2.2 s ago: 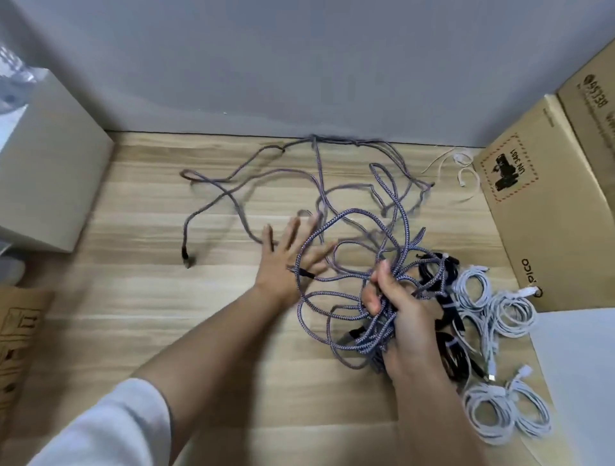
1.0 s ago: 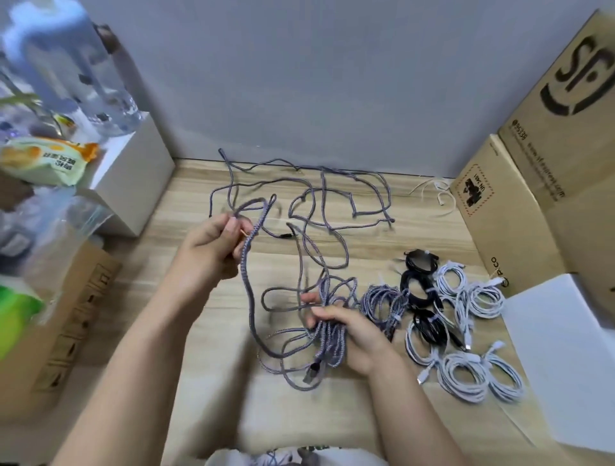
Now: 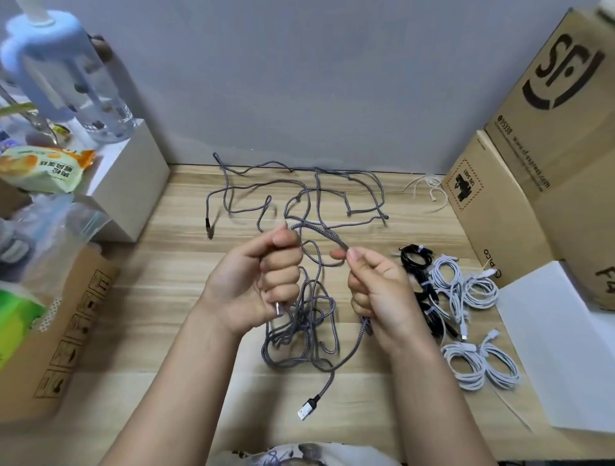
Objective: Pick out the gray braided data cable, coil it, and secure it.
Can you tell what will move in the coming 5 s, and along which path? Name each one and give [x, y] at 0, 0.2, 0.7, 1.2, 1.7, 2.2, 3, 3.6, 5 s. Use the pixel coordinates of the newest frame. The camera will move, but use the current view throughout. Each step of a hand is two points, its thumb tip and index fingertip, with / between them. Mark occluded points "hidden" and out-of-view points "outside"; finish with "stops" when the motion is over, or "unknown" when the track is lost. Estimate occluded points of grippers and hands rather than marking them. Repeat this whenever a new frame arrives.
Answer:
gray braided data cable: [307, 303] [303, 325] [306, 318] [309, 314] [304, 319] [305, 317] [311, 332] [308, 309] [324, 313]
left hand: [302, 229]/[300, 243] [311, 208]/[338, 199] [315, 227]/[320, 212] [344, 265]/[352, 292] [313, 225]/[350, 221] [327, 244]/[335, 223] [337, 246]/[356, 282] [316, 234]/[335, 223] [331, 264]/[333, 294]
right hand: [343, 249]/[330, 252] [308, 271]/[297, 294] [311, 292]/[305, 306] [320, 267]/[344, 259] [328, 236]/[323, 260] [305, 287]/[304, 296] [322, 251]/[329, 257] [318, 274]/[321, 305] [342, 246]/[344, 288]

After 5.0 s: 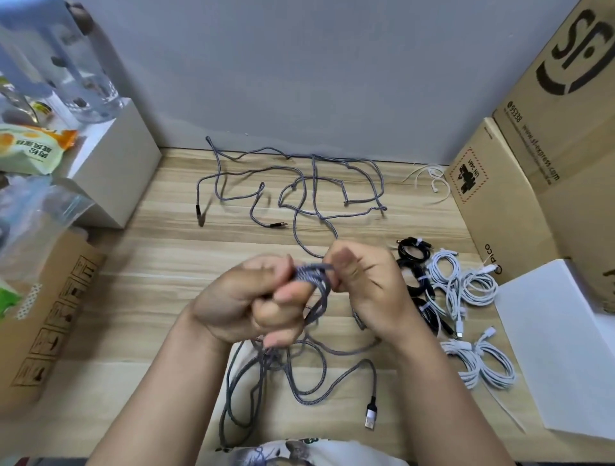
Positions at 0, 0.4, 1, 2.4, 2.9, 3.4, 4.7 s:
gray braided data cable: [303, 312] [294, 310] [323, 294] [316, 247] [334, 314] [332, 295] [311, 285]
left hand: [312, 260]/[311, 294] [274, 194]/[293, 187] [333, 253]/[347, 252] [331, 223]/[342, 211] [343, 263]/[346, 293] [323, 252]/[322, 296] [320, 296]/[306, 305]
right hand: [325, 239]/[330, 284] [303, 271]/[312, 310] [358, 257]/[361, 286] [310, 287]/[311, 292] [334, 273]/[331, 299] [322, 252]/[332, 255] [347, 278]/[354, 280]

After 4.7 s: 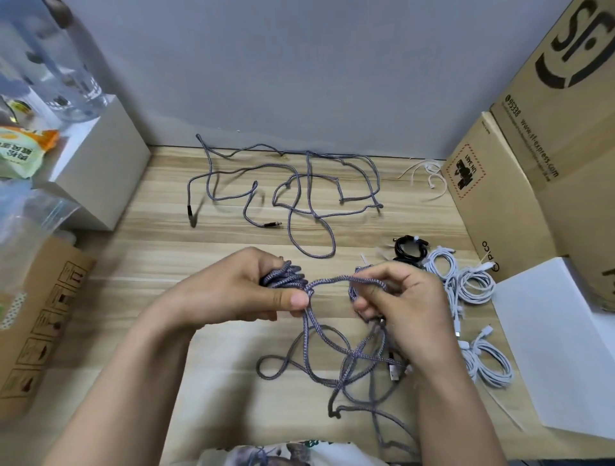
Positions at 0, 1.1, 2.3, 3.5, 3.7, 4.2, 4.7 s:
gray braided data cable: [306, 293] [292, 262] [293, 239] [319, 272] [322, 285] [316, 284] [310, 240]
left hand: [314, 306]/[300, 315] [304, 232]/[284, 250] [306, 222]/[325, 216] [335, 279]/[318, 289] [337, 282]/[311, 300] [332, 292]/[306, 304] [289, 199]/[313, 198]
right hand: [342, 284]/[349, 287] [310, 312]/[326, 293] [295, 328]/[333, 337] [341, 288]/[354, 298] [342, 289]/[357, 304] [374, 239]/[405, 291] [337, 274]/[336, 312]

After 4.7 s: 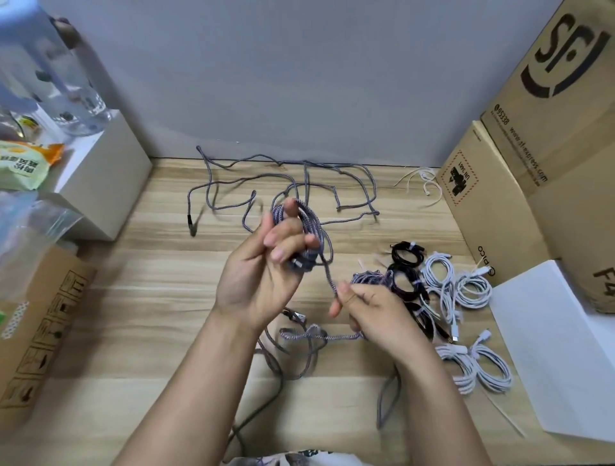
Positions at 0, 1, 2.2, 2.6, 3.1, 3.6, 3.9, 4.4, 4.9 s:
gray braided data cable: [306, 245] [254, 253] [300, 244] [285, 243] [315, 239] [327, 255] [285, 234] [287, 247] [364, 305]
left hand: [284, 206]/[307, 205] [245, 225]/[248, 221] [283, 212]/[293, 220] [265, 212]/[262, 219] [299, 206]/[307, 211] [304, 220]/[319, 228] [255, 197]/[263, 199] [281, 215]/[285, 221] [359, 287]/[351, 325]
right hand: [332, 278]/[332, 316] [321, 313]/[325, 275] [316, 306]/[322, 305] [335, 292]/[319, 291] [331, 306]/[319, 316] [311, 305]/[305, 303] [303, 314]/[304, 341] [337, 303]/[374, 340] [404, 265]/[406, 287]

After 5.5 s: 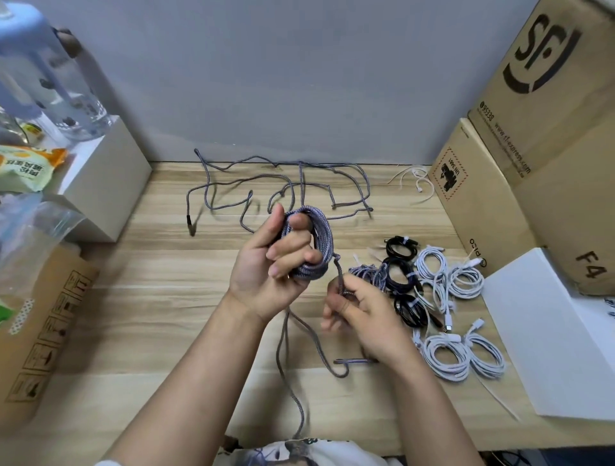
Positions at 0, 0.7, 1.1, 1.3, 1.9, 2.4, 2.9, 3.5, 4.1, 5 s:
gray braided data cable: [312, 245] [291, 224] [276, 242] [315, 268] [338, 290] [290, 237] [304, 240] [318, 257] [322, 301] [291, 232]
left hand: [306, 208]/[326, 227] [268, 187]/[283, 198] [296, 235]/[293, 252] [330, 265]/[323, 286] [342, 273]/[339, 294] [276, 202]/[281, 202] [327, 251]/[330, 237] [338, 282]/[336, 277] [337, 332]/[309, 315] [281, 200]/[304, 194]
right hand: [320, 295]/[327, 303] [299, 332]/[303, 343] [307, 300]/[335, 330] [344, 262]/[380, 304] [347, 245]/[335, 284] [284, 348]/[299, 333] [318, 311]/[314, 277] [342, 292]/[358, 274] [366, 273]/[369, 285] [309, 299]/[309, 325]

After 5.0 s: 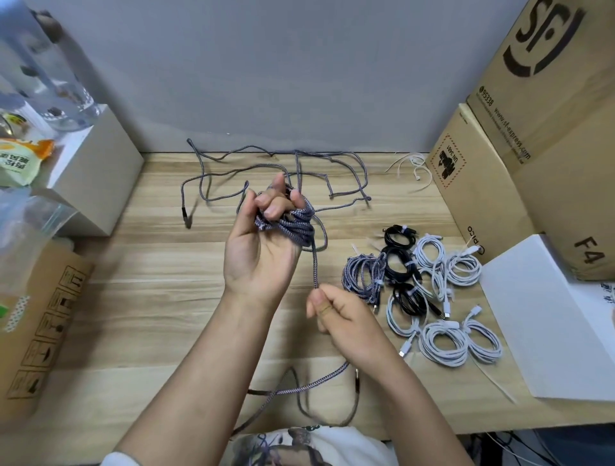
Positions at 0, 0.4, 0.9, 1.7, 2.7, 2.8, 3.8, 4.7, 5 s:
gray braided data cable: [290, 223] [277, 232] [315, 299] [293, 216] [293, 273] [300, 269] [297, 240] [277, 215] [314, 247]
left hand: [279, 190]/[302, 184] [269, 204]/[292, 201] [342, 285]/[339, 323] [279, 176]/[312, 183] [311, 323]/[308, 293] [319, 317]/[316, 294] [326, 287]/[317, 252] [282, 198]/[304, 196] [337, 258]/[335, 262]
right hand: [309, 291]/[309, 317] [285, 333]/[270, 332] [322, 303]/[321, 307] [320, 317]/[308, 311] [402, 255]/[398, 255] [370, 259]/[361, 267] [343, 279]/[348, 303] [328, 283]/[330, 278] [320, 291]/[325, 297]

